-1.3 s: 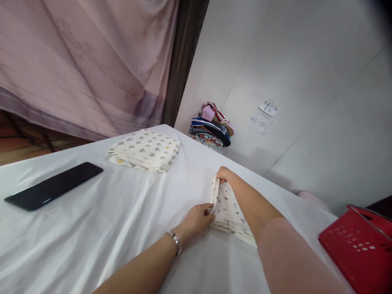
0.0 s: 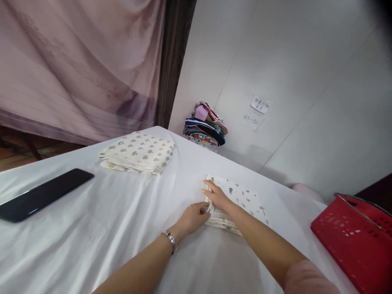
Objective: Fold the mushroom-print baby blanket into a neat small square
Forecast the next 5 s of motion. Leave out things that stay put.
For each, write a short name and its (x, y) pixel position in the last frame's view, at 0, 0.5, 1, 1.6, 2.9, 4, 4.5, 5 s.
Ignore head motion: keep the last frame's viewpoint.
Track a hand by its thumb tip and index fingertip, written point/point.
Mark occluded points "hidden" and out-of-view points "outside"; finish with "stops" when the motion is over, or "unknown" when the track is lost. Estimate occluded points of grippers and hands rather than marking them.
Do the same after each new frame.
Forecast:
left hand: (209, 215)/(210, 211) (205, 216)/(207, 199) (211, 213)/(211, 206) (211, 213)/(210, 206) (222, 217)/(220, 214) (245, 221)/(245, 221) (242, 222)/(247, 220) (238, 223)/(242, 223)
right hand: (204, 190)/(203, 181) (203, 216)/(201, 198) (248, 234)/(245, 218) (278, 232)/(271, 230) (270, 231)/(264, 228) (263, 230)/(256, 225) (267, 231)/(260, 227) (267, 234)/(259, 229)

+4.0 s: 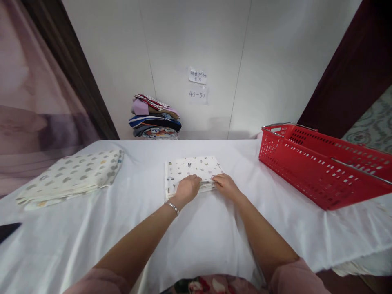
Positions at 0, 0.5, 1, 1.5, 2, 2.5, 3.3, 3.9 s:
small folded white cloth with tiny prints: (193, 173) (193, 174) (193, 173) (193, 174) (194, 176) (199, 179) (204, 179) (202, 180)
left hand: (198, 184)/(200, 184) (196, 186)/(201, 182) (194, 188)/(199, 187) (182, 195)/(189, 191) (171, 191)/(172, 193) (180, 201)/(180, 200) (170, 184)/(175, 177) (167, 186)/(173, 183)
right hand: (216, 182)/(210, 182) (219, 181)/(214, 181) (220, 184)/(214, 184) (220, 185)/(214, 185) (225, 178)/(221, 177) (230, 176)/(227, 169) (195, 214)/(189, 198) (207, 214)/(191, 203)

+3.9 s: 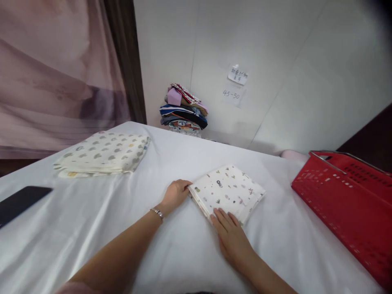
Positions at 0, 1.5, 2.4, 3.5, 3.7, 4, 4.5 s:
small folded white cloth with tiny prints: (227, 194) (225, 197) (223, 201) (224, 197) (225, 198) (223, 197) (219, 185)
left hand: (187, 188)/(194, 186) (200, 196)/(206, 190) (205, 204)/(210, 195) (205, 202)/(209, 195) (198, 190)/(199, 182) (196, 188)/(194, 179) (194, 190)/(194, 180)
right hand: (225, 237)/(210, 217) (229, 195)/(233, 182) (218, 172)/(223, 165) (248, 185)/(250, 185) (249, 187)/(253, 187) (249, 184)/(252, 183) (237, 169)/(241, 161)

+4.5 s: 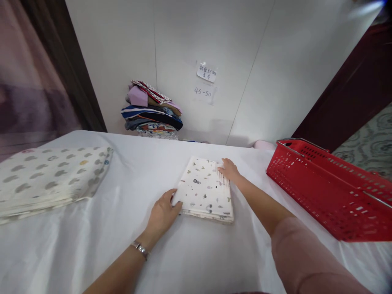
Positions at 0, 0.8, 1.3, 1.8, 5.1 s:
small folded white cloth with tiny prints: (204, 189) (205, 188) (212, 214) (218, 218) hidden
mushroom-print baby blanket: (54, 178) (54, 178) (54, 178) (54, 178) (40, 183)
left hand: (178, 201)/(176, 190) (186, 189)/(180, 189) (193, 214)/(188, 217) (199, 208)/(196, 207) (70, 209)/(74, 190)
right hand: (219, 168)/(222, 160) (227, 199)/(233, 186) unknown

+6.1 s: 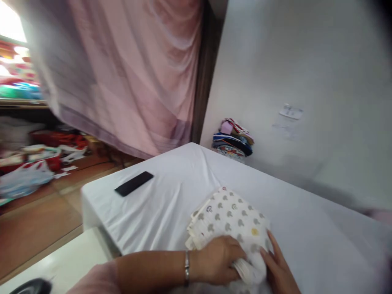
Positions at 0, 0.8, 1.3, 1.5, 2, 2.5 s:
mushroom-print baby blanket: (230, 229) (232, 224) (240, 222) (241, 225) (243, 220) (275, 209)
left hand: (244, 278)/(255, 271) (259, 164)/(258, 158) (221, 204)/(217, 204) (223, 221)/(221, 210) (264, 228)/(256, 214) (225, 211)/(223, 199)

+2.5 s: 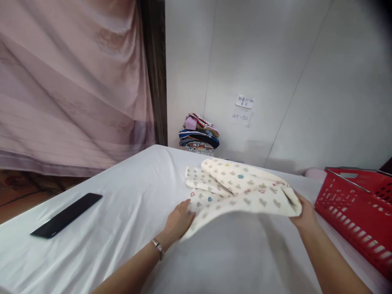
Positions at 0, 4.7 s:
mushroom-print baby blanket: (236, 194) (218, 201)
left hand: (193, 211)/(191, 199) (180, 209)/(181, 200)

